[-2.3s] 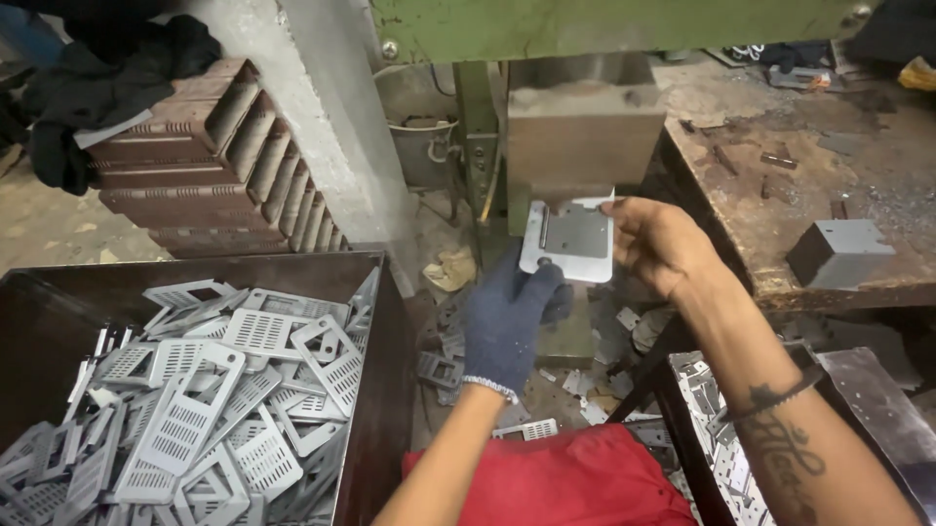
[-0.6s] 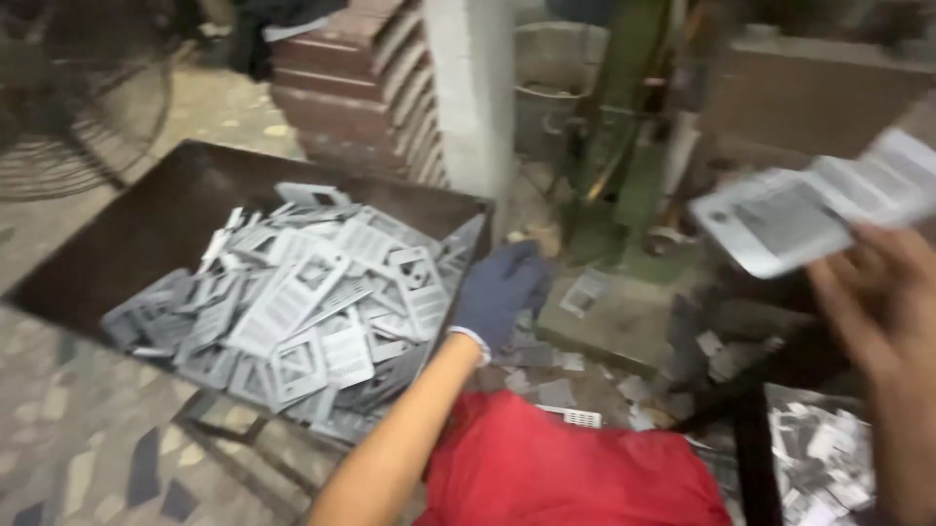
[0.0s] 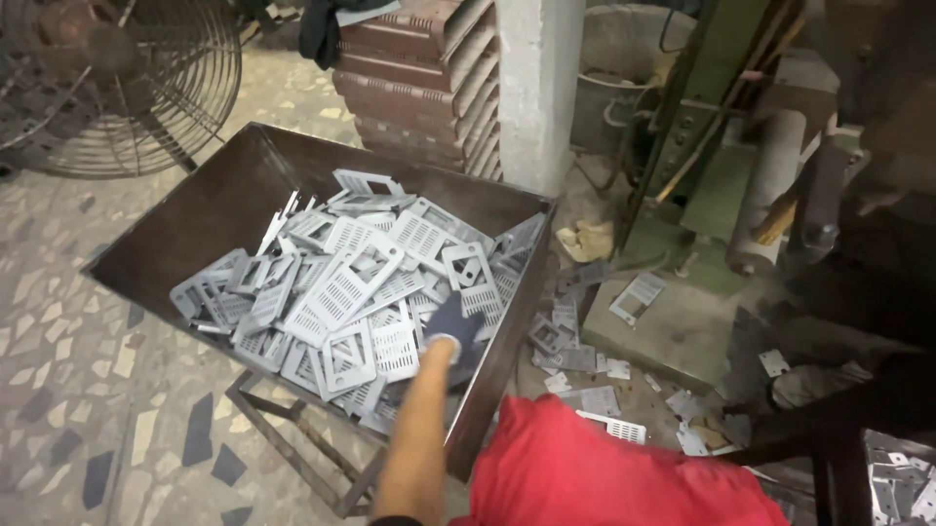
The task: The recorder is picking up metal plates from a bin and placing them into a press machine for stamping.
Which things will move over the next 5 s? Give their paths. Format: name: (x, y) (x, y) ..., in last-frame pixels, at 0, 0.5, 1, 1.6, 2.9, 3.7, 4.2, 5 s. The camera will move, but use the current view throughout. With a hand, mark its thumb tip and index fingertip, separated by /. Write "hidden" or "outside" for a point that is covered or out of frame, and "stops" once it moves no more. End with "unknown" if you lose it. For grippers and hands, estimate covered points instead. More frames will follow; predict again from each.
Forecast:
grey slotted metal panel: hidden (490, 244) (615, 370) (604, 343) (668, 362) (660, 335) (708, 318) (728, 309)
small metal hinge: hidden hidden hidden (899, 486) (683, 394) (690, 374) (741, 363) (766, 351)
left hand: (480, 313)/(453, 294) (464, 284)/(466, 262) (598, 366)/(602, 336) (591, 365)/(603, 349) (645, 401)/(657, 381) (652, 372)/(658, 344) (672, 342)/(690, 330) (693, 342)/(710, 343)

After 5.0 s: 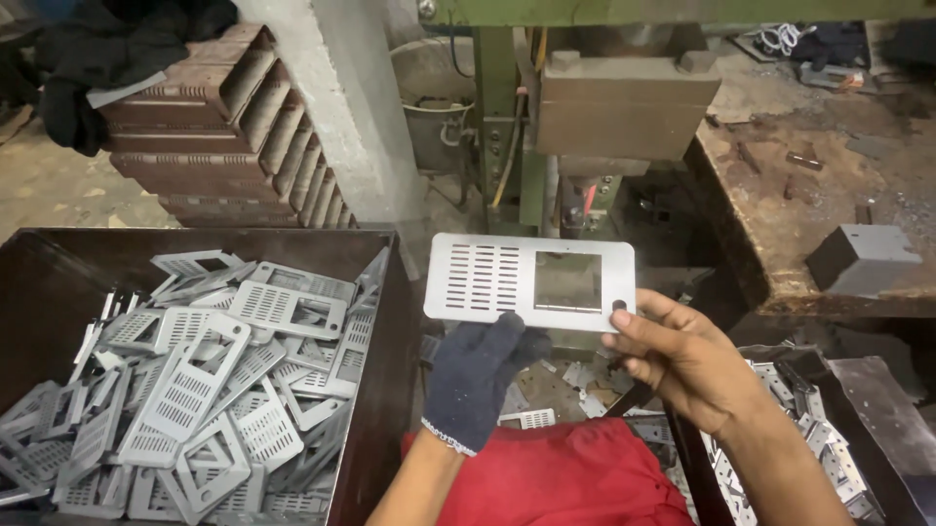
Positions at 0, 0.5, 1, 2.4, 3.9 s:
grey slotted metal panel: (529, 282) (546, 182) (542, 194) (551, 189) (523, 186)
small metal hinge: (566, 307) (582, 196) hidden hidden hidden
left hand: (507, 320)/(523, 316) (523, 207)/(532, 204) (526, 208)/(531, 209) (476, 197)/(493, 203) (475, 188)/(483, 186)
right hand: (624, 316)/(610, 300) (639, 205)/(638, 208) (635, 206)/(635, 204) (641, 207)/(640, 207) (617, 210)/(611, 215)

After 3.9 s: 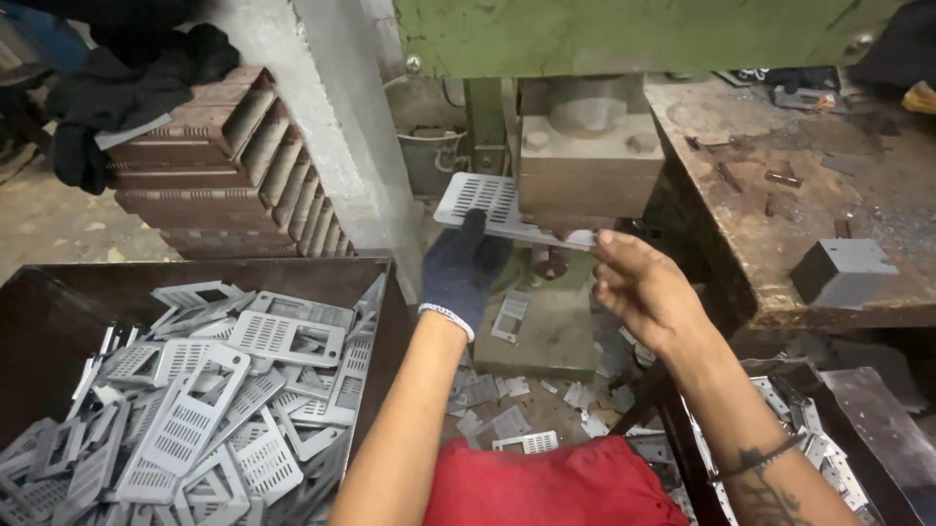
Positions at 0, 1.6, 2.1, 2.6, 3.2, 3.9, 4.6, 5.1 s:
grey slotted metal panel: (518, 216) hidden (542, 330) (555, 345) (560, 344) (561, 336) (574, 331) (609, 255)
small metal hinge: hidden hidden hidden (518, 358) (520, 354) (524, 345) (536, 343) (572, 263)
small grey notched cover plate: (857, 256) (878, 249) (560, 358) (555, 372) (554, 372) (555, 365) (567, 363) (608, 278)
right hand: (610, 238)/(604, 243) (843, 266)/(919, 259) (567, 393)/(589, 328) (559, 404)/(583, 340) (601, 349)/(591, 335) (594, 344)/(593, 333) (605, 343)/(603, 330) (649, 251)/(645, 240)

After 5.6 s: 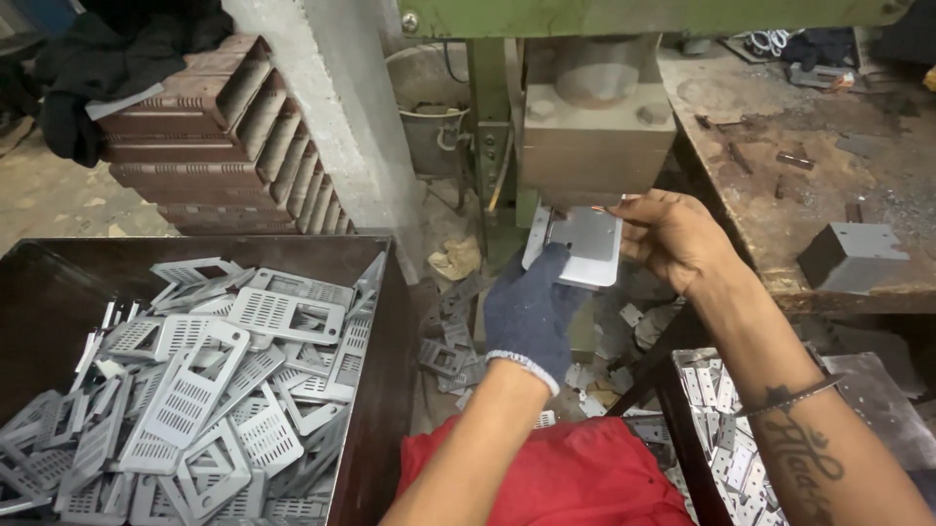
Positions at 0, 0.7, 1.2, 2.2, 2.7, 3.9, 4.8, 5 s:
grey slotted metal panel: (579, 231) (581, 225) (584, 220) (649, 218) hidden hidden hidden hidden
grey slotted metal panel: hidden hidden hidden hidden hidden (378, 347) (475, 355) (473, 377)
left hand: (554, 255)/(554, 239) (558, 260)/(550, 231) (560, 254)/(549, 228) (313, 369)/(299, 356) (309, 425)/(260, 401) (368, 388)/(388, 362) (468, 390)/(463, 365) (458, 383)/(475, 381)
right hand: (623, 205)/(619, 201) (630, 189)/(633, 188) (631, 190)/(632, 185) (556, 239)/(553, 237) (595, 277)/(590, 271) (576, 404)/(585, 361) (662, 366)/(657, 361) (729, 399)/(742, 395)

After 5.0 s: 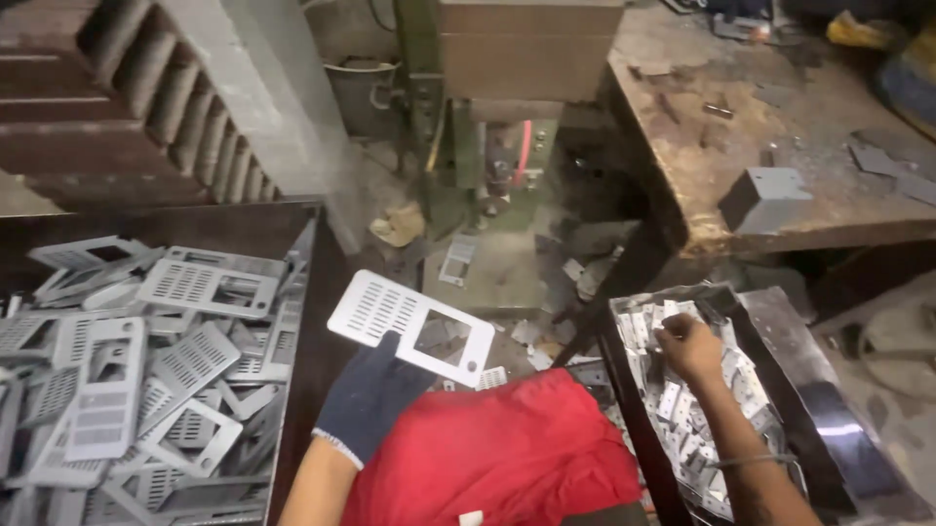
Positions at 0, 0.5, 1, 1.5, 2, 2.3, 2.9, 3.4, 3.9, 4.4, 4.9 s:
grey slotted metal panel: (411, 327) (407, 313) (423, 311) (428, 304) (463, 297) (462, 294) (445, 288) (444, 273) (445, 275) (446, 264) (459, 153)
small metal hinge: hidden hidden hidden (641, 286) (491, 323) (486, 323) (479, 312) (479, 299) (487, 294) (486, 285) (496, 172)
left hand: (394, 335)/(414, 331) (412, 348)/(411, 323) (426, 353)/(426, 331) (429, 345)/(426, 319) (459, 339)/(460, 315) (458, 339)/(462, 321) (451, 330)/(451, 301) (425, 312)/(433, 289) (432, 319)/(441, 307) (432, 308)/(446, 299) (441, 185)/(449, 186)
right hand: (655, 324)/(667, 319) (653, 305)/(664, 311) (620, 324)/(642, 316) (644, 293)/(639, 295) (508, 337)/(507, 326) (506, 336)/(506, 328) (513, 315)/(518, 296) (530, 314)/(514, 304) (538, 307)/(526, 297) (541, 295)/(530, 285) (554, 182)/(553, 181)

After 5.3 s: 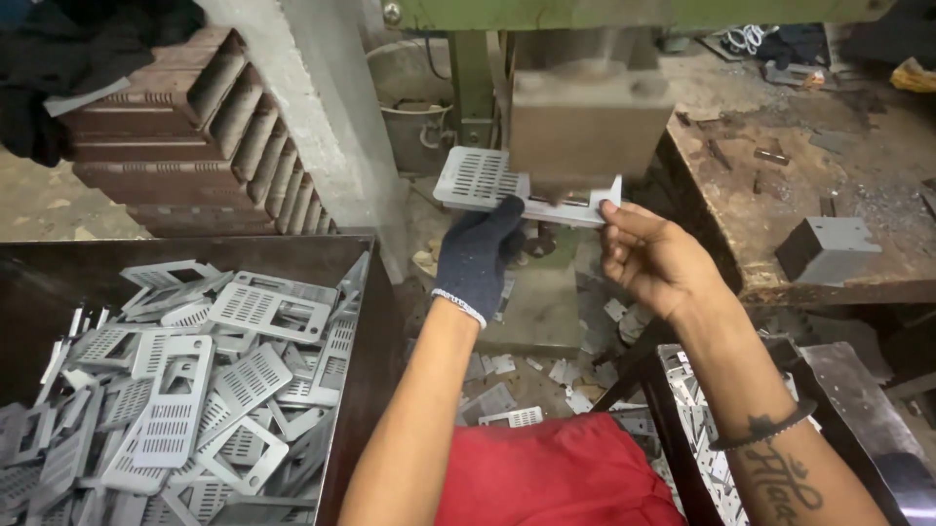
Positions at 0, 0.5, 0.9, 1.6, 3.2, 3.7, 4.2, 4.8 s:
grey slotted metal panel: (526, 191) (526, 199) (544, 197) (533, 184) hidden (520, 354) (540, 345) (547, 344)
small metal hinge: hidden hidden hidden (563, 198) hidden (496, 374) (511, 365) (515, 364)
small grey notched cover plate: hidden hidden hidden (848, 234) (883, 236) (552, 369) (543, 383) (549, 384)
left hand: (513, 206)/(514, 212) (492, 231)/(492, 200) (494, 200)/(500, 206) (487, 190)/(494, 198) unknown
right hand: (611, 210)/(617, 211) (615, 212)/(614, 215) (631, 214)/(629, 216) (623, 219)/(618, 223) (845, 244)/(917, 238) (558, 402)/(584, 332) (564, 398)/(595, 328) (586, 356)/(578, 344)

